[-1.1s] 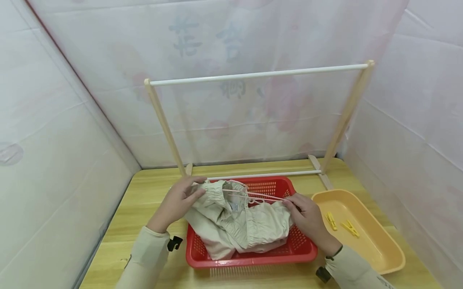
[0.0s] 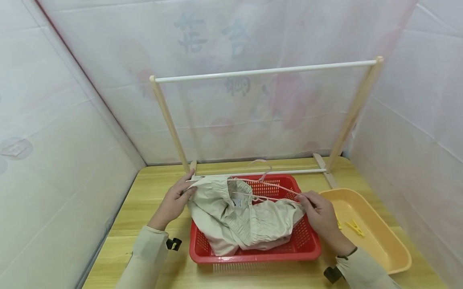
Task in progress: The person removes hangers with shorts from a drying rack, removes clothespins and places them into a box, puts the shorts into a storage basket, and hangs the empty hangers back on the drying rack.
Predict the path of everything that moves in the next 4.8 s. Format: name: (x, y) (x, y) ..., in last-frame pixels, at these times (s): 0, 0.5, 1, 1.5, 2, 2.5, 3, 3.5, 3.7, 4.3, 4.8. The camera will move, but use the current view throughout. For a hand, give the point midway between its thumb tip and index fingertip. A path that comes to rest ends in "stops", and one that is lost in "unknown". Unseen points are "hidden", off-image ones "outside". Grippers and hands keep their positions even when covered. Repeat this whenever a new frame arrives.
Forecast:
pink wire hanger: (258, 188) (271, 186) (278, 186) (279, 185) (264, 188) (282, 184) (292, 183) (309, 157) (305, 159) (287, 154) (279, 150)
left hand: (204, 185) (207, 181) (212, 191) (214, 185) (221, 193) (202, 190) (204, 200) (212, 199) (212, 206) (211, 198) (210, 193)
right hand: (306, 199) (325, 194) (336, 192) (339, 189) (326, 189) (343, 187) (350, 189) (363, 184) (359, 182) (338, 178) (329, 178)

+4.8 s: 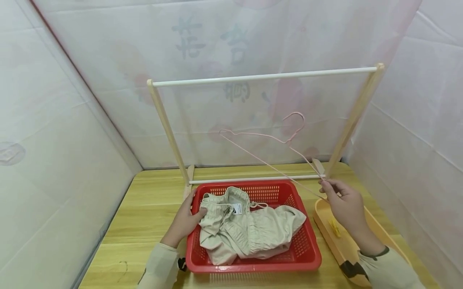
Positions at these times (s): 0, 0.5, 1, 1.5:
pink wire hanger: (279, 155) (277, 151) (271, 141) hidden
left hand: (208, 199) (211, 206) (211, 208) unknown
right hand: (329, 185) (329, 178) (326, 165) unknown

